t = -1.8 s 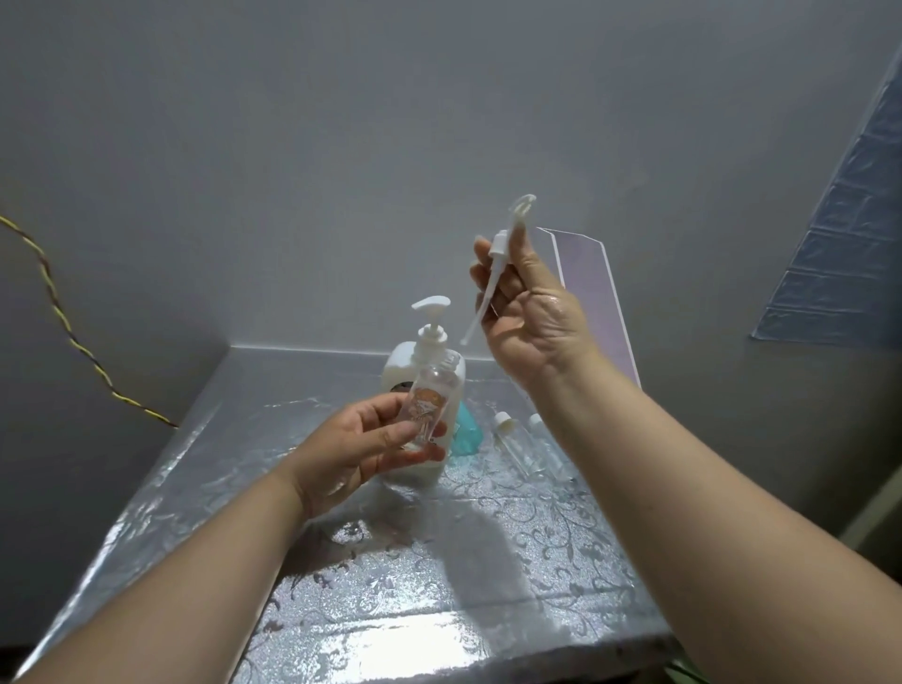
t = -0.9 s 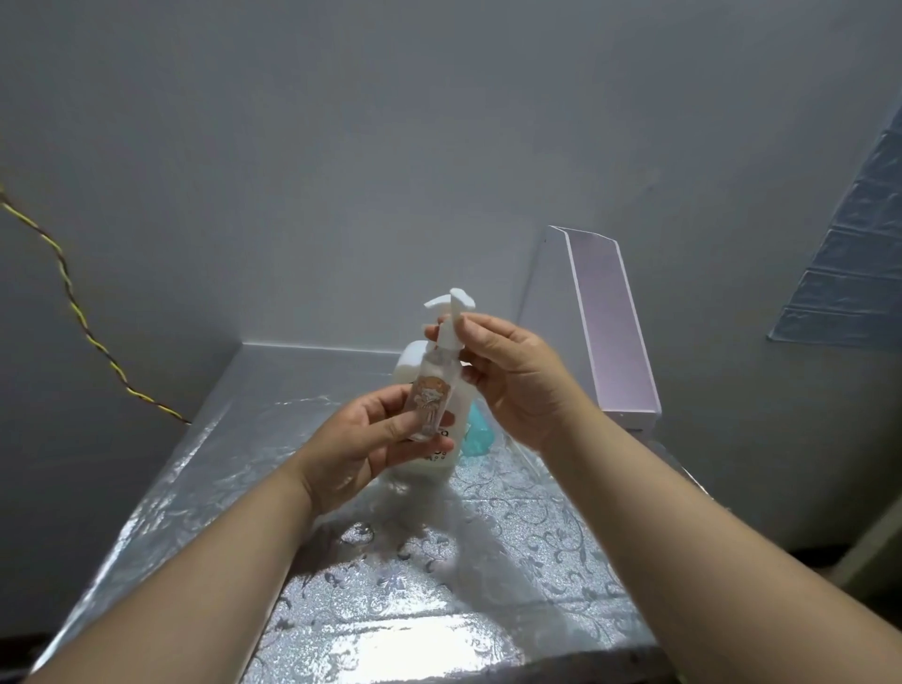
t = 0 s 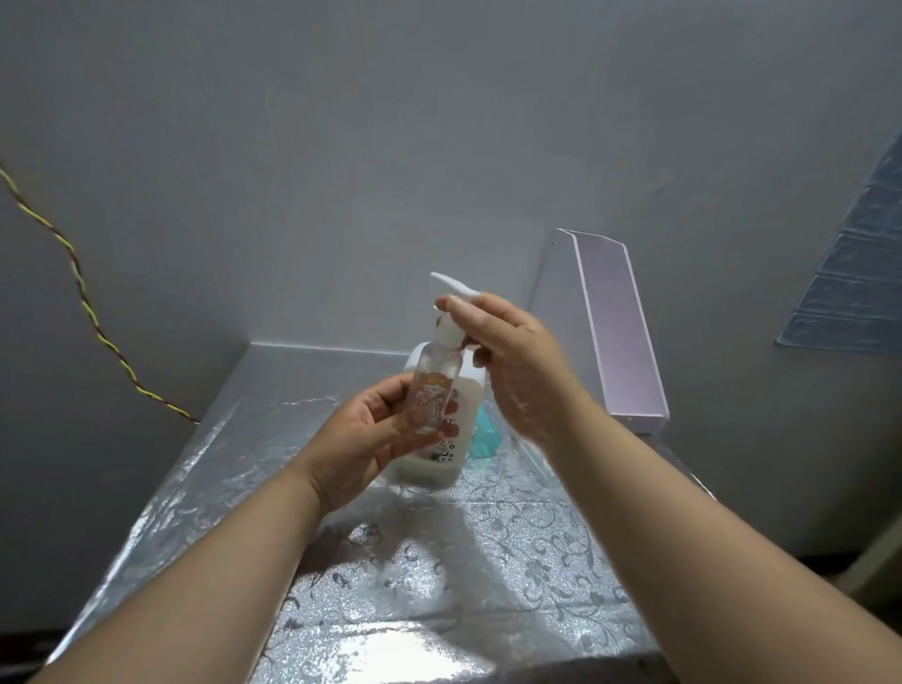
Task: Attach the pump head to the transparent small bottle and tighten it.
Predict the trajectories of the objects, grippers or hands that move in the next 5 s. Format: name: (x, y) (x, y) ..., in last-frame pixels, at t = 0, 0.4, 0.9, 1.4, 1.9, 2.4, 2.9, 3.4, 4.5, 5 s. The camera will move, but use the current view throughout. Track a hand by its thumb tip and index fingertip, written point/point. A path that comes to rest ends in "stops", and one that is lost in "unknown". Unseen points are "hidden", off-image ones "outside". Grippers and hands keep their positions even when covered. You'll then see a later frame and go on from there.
white pump head with tube: (455, 313) (458, 309) (454, 311) (462, 307) (456, 308) (462, 310) (506, 344) (506, 411) stops
small clear bottle with orange sticker: (433, 389) (436, 390) (434, 388) (437, 388) (435, 385) (440, 388) (509, 419) (522, 446) stops
left hand: (436, 418)/(449, 385) (436, 415)/(453, 388) (436, 413)/(455, 386) (438, 412)/(458, 392) (436, 413)/(455, 391) (443, 417)/(461, 399) (448, 414)/(462, 409) (453, 430)/(466, 423) stops
right hand: (439, 318)/(438, 314) (430, 337)/(449, 329) (437, 321)/(431, 317) (431, 330)/(449, 327) (431, 329)/(443, 332) (435, 328)/(454, 340) (482, 355)/(519, 366) (492, 367)/(533, 394) (540, 446)/(537, 426) (501, 399)/(502, 405)

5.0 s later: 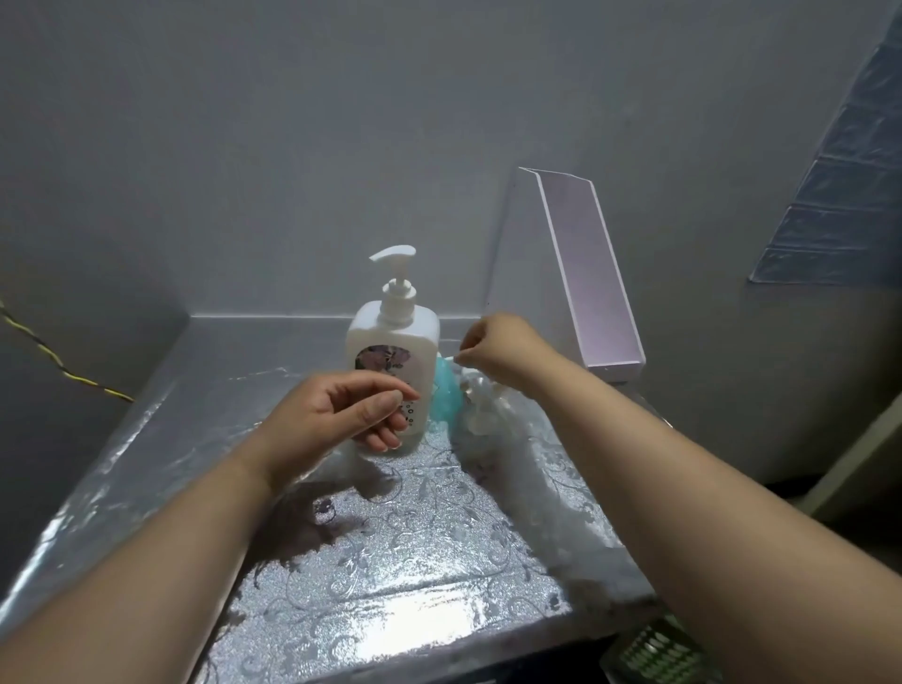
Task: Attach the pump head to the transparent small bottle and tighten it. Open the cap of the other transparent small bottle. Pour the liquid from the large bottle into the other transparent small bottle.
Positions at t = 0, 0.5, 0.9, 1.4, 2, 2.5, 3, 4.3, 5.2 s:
white pump head with tube: (468, 375) (466, 358) (464, 345) (462, 330) (462, 304) stops
small clear bottle with orange sticker: (482, 409) (482, 409) (482, 409) (470, 374) (455, 359) stops
small teal pump bottle: (445, 392) (445, 376) stops
small plain clear bottle: (514, 417) (514, 417) (514, 417) (514, 417) (509, 405) (429, 401) (377, 389) (365, 379) (325, 298)
small white screw cap: (498, 381) (498, 381) (498, 381) (498, 381) (502, 380) (446, 349) (422, 341) (441, 332) (431, 452)
left hand: (398, 397)/(418, 392) (400, 397)/(421, 393) (400, 398)/(420, 392) (400, 399)/(420, 393) (401, 405)/(420, 394) (412, 437)/(408, 395) (388, 395)/(395, 383) (363, 378)/(375, 385) (327, 332)/(329, 302)
right hand: (463, 358)/(466, 363) (433, 350)/(452, 346) (477, 362)/(463, 353) (461, 340)/(466, 344) (497, 360)/(499, 374) (420, 373)/(446, 350) (389, 323)/(422, 336) (442, 345)/(436, 325) (406, 202)/(394, 211)

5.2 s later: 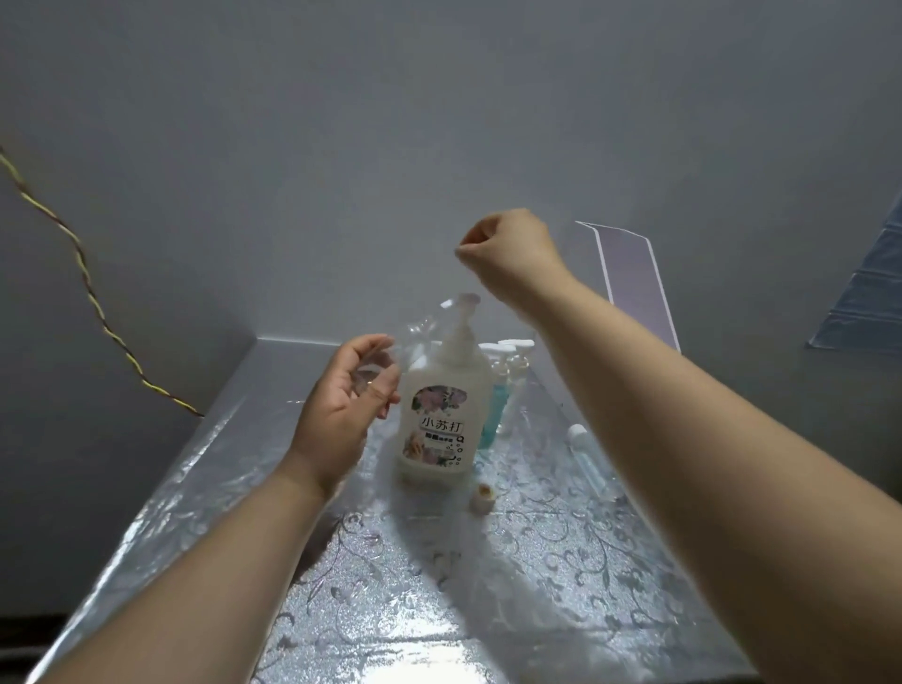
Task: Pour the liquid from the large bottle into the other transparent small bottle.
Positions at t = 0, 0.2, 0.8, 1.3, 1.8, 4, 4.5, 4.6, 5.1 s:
small plain clear bottle: (409, 344) (409, 338) (408, 333) (405, 342) (396, 344) (383, 350) (376, 349) stops
left hand: (394, 370)/(397, 341) (405, 367)/(397, 333) (412, 371)/(399, 321) (407, 377)/(384, 346) (408, 379)/(383, 344) (413, 370)/(389, 340) (409, 376)/(391, 342) stops
right hand: (475, 253)/(461, 260) (422, 258)/(433, 279) (424, 286)/(423, 301) (424, 280)/(419, 298) (452, 296)/(439, 301) (432, 285)/(426, 293) unknown

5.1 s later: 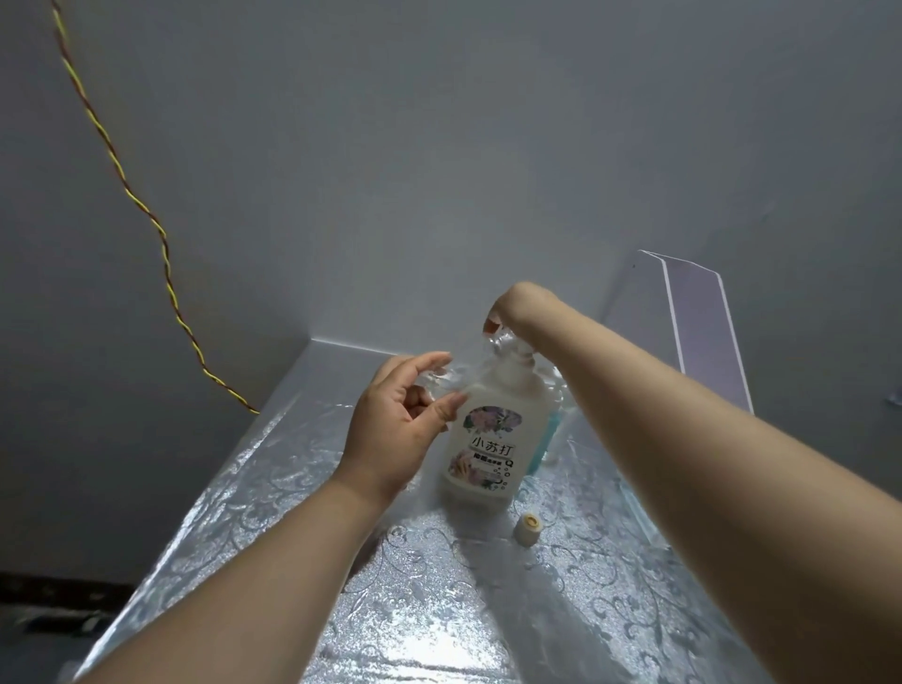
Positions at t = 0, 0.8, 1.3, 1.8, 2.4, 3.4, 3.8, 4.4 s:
left hand: (468, 395)/(453, 352) (466, 393)/(455, 350) (464, 394)/(449, 353) (466, 393)/(450, 347) (470, 388)/(435, 358) stops
right hand: (495, 313)/(489, 309) (505, 333)/(499, 320) (508, 321)/(497, 321) (506, 312)/(503, 314) (505, 311)/(500, 310) (499, 327)/(490, 309) (502, 319)/(498, 314) (486, 308)/(485, 306)

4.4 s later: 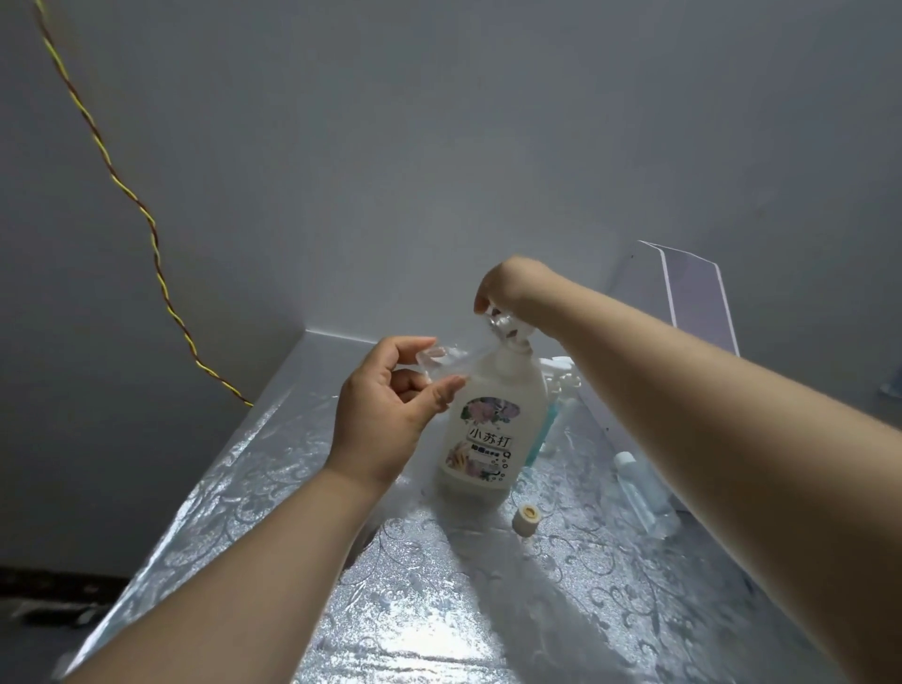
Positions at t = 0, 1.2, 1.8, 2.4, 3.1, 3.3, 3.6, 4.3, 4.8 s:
left hand: (463, 380)/(437, 347) (465, 379)/(438, 344) (463, 380)/(441, 344) (457, 380)/(438, 335) (458, 379)/(438, 333) (458, 376)/(437, 330) stops
right hand: (483, 298)/(482, 296) (478, 273)/(470, 291) (485, 272)/(472, 290) (482, 281)/(470, 295) (484, 294)/(478, 305) (512, 296)/(505, 298) (519, 285)/(513, 306) (502, 297)/(493, 298) (500, 296)/(492, 296)

